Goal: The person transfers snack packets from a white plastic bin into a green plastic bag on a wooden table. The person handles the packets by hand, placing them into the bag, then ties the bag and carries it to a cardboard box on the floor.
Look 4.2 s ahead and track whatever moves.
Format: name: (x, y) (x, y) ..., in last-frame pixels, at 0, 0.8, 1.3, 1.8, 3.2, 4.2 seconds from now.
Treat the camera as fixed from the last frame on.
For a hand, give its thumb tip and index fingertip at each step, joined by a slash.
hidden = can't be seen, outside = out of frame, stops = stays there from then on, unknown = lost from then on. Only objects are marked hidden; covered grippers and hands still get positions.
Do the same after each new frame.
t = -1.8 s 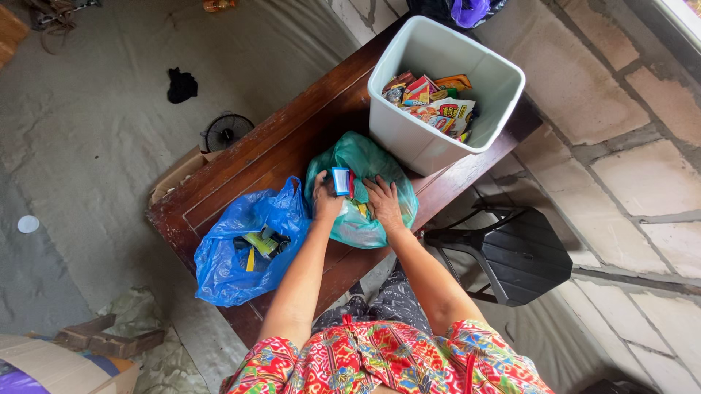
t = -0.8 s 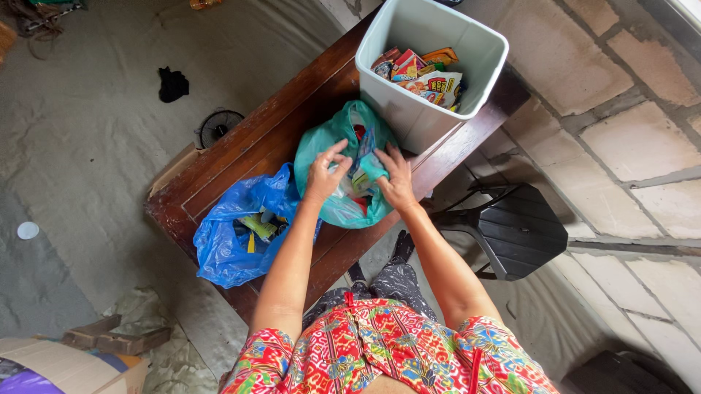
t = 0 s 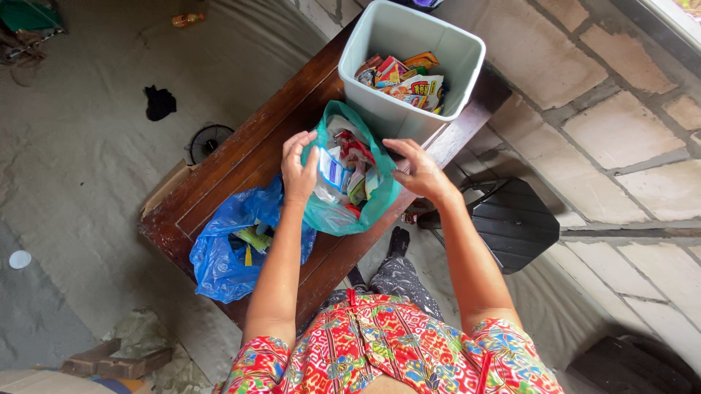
white printed snack packet: (422, 91) (422, 91) (410, 114) (417, 64) (382, 151) (410, 220)
left hand: (316, 149)/(314, 137) (376, 74)/(375, 57) (389, 70)/(384, 56) (398, 55)/(385, 56) (371, 134)/(369, 121) (397, 199)/(400, 192)
right hand: (393, 175)/(385, 140) (402, 94)/(397, 54) (388, 104)/(382, 98) (405, 55)/(396, 54) (384, 137)/(382, 111) (424, 194)/(414, 193)

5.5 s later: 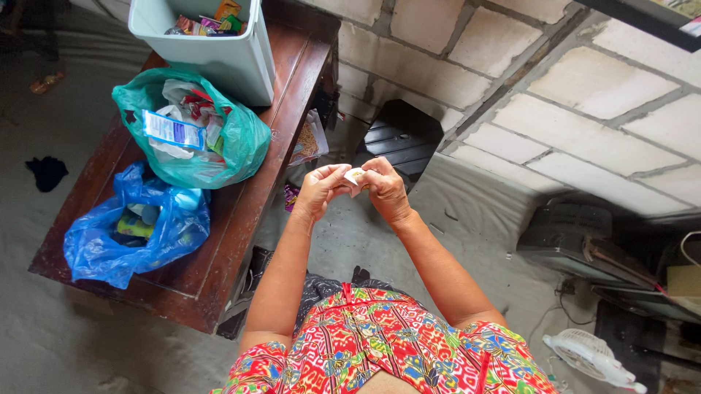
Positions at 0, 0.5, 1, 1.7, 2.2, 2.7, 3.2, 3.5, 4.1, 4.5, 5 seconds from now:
green plastic bag: (193, 129) (193, 129) (193, 129) (208, 134) (209, 133) (191, 122) (201, 132) stops
white printed snack packet: (355, 177) (310, 180) (227, 144) (192, 128) (206, 125) (188, 109) (204, 110) stops
bunch of wrappers with green, black and brown packets: (208, 22) (208, 22) (208, 22) (208, 22) (208, 22) (208, 22) (208, 22) (208, 22) (228, 50) (229, 58) (206, 15)
left hand: (343, 169)/(348, 168) (299, 179)/(293, 167) (195, 169)/(178, 156) (183, 152)/(166, 154) (160, 129)/(153, 131) (137, 115)/(130, 122) (128, 73)/(98, 60) (157, 31)/(129, 13) (185, 34)/(172, 19) (186, 34)/(172, 19) (183, 15)/(168, 11)
right hand: (372, 181)/(358, 179) (309, 183)/(309, 171) (237, 152)/(239, 138) (203, 153)/(188, 135) (216, 146)/(203, 133) (190, 120)/(178, 100) (182, 41)/(167, 12) (217, 40)/outside (241, 67)/(221, 34) (236, 61)/(220, 58) outside

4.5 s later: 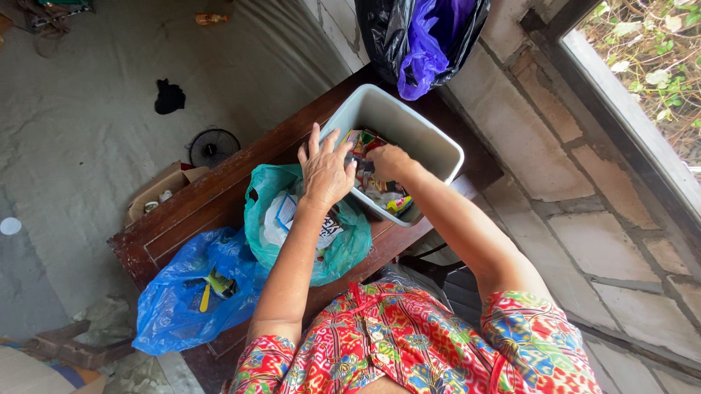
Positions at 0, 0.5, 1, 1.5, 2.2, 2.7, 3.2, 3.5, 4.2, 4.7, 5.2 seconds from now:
bunch of wrappers with green, black and brown packets: (376, 173) (382, 159) (385, 152) (389, 139) (388, 124) (399, 120) (385, 124) (339, 159) (293, 224) (285, 233) (282, 226)
left hand: (353, 165)/(350, 144) (363, 163)/(352, 148) (374, 153)/(356, 119) (387, 154)/(371, 120) (386, 151)/(380, 116) (384, 154)/(352, 110) (358, 161)/(328, 114) (316, 202)/(280, 155) (270, 229)/(253, 205) (258, 210)/(258, 208) (249, 205)/(251, 204)
right hand: (380, 176)/(367, 160) (404, 144)/(396, 130) (409, 146)/(412, 128) (411, 140)/(417, 124) (402, 134)/(397, 125) (414, 134)/(418, 120) (409, 141)/(414, 123) (367, 179)/(376, 158) (320, 230)/(324, 213) (317, 248)/(293, 242) (310, 244)/(285, 234)

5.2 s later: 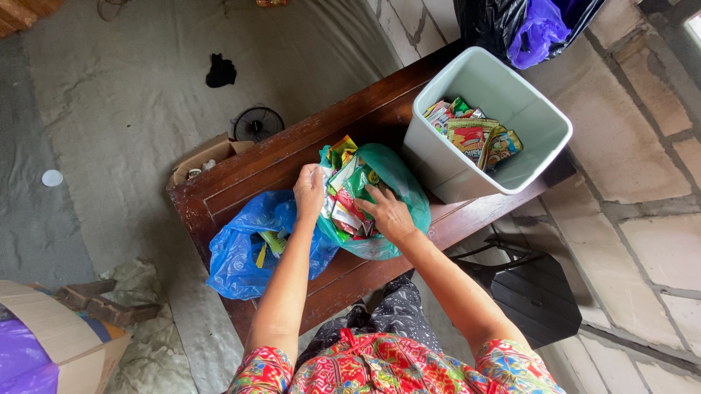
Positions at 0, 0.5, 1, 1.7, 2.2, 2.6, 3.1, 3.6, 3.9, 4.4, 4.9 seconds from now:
green plastic bag: (372, 201) (371, 202) (373, 196) (367, 179) (363, 174) (362, 171) (360, 164) (359, 170) (362, 169) (372, 188) (375, 183)
bunch of wrappers with green, black and brown packets: (353, 192) (349, 191) (353, 186) (352, 173) (370, 176) (363, 168) (363, 161) (369, 172) (366, 162) (394, 198) (394, 198)
left hand: (321, 167)/(321, 168) (323, 163)/(320, 164) (329, 166)/(328, 167) (325, 181)/(328, 184) (361, 180)/(347, 175) (366, 175)/(342, 169) (355, 174)/(341, 168) (356, 181)/(343, 177) (349, 167)/(333, 163) (319, 156)/(314, 144) (361, 190)/(354, 165)
right hand: (379, 214)/(356, 200) (349, 226)/(341, 189) (349, 215)/(345, 190) (345, 188)/(349, 155) (395, 192)/(399, 179) (386, 194)/(388, 182) (419, 186)/(413, 169) (407, 186)/(411, 186) (418, 180)/(420, 172) (452, 166)/(449, 159) (379, 189)/(391, 164)

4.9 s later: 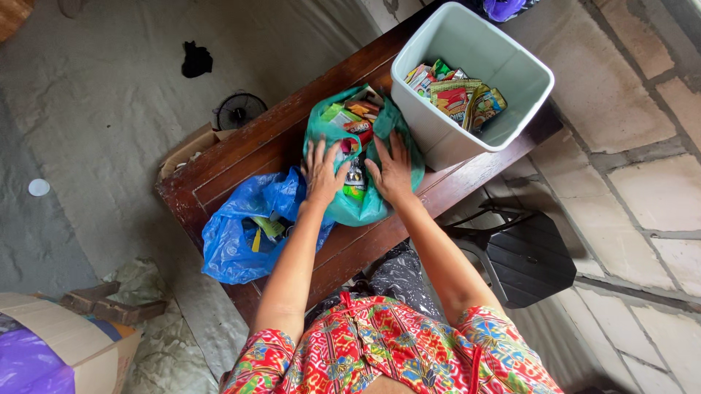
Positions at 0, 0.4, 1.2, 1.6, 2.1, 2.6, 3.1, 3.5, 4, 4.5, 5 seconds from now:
bunch of wrappers with yellow, red and pink packets: (452, 95) (452, 95) (452, 95) (452, 95) (437, 118) (435, 117) (443, 108) (469, 80) (487, 66) (490, 49) (502, 28)
left hand: (349, 165)/(339, 141) (344, 168)/(338, 150) (375, 105)/(352, 88) (419, 70)/(398, 33) (414, 68)/(399, 38) (411, 70)/(403, 41) (413, 70)/(405, 40) (436, 71)/(436, 40) (476, 65)/(448, 58) (482, 62)/(455, 31) (488, 47)/outside
right hand: (367, 162)/(376, 136) (363, 163)/(369, 140) (467, 99)/(482, 66) (449, 110)/(446, 58) (416, 108)/(408, 86) (417, 110)/(416, 90) (431, 90)/(419, 84) (486, 66)/(465, 48) (498, 63)/(497, 43) (507, 63)/(514, 39) (516, 52)/(530, 17)

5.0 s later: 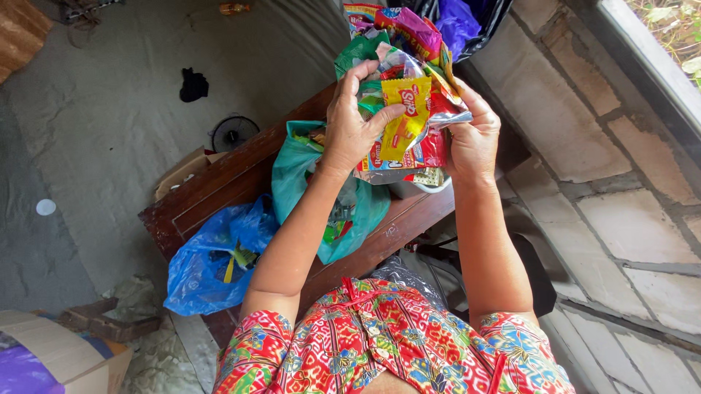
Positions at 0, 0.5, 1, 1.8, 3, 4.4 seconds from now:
green plastic bag: (329, 195) (329, 195) (329, 195) (329, 195) (319, 188) (309, 193)
bunch of wrappers with yellow, red and pink packets: (400, 98) (333, 176) (327, 188) (327, 185) (295, 194) (310, 183)
left hand: (404, 106)/(374, 65) (341, 174)/(313, 143) (335, 192)/(318, 172) (307, 194)/(296, 174) (258, 180)/(255, 176) (311, 196)/(311, 173)
right hand: (438, 107)/(448, 75) (374, 168)/(375, 146) (360, 197)/(357, 168) (352, 188)/(370, 165) (329, 192)/(327, 171) (344, 178)/(336, 162)

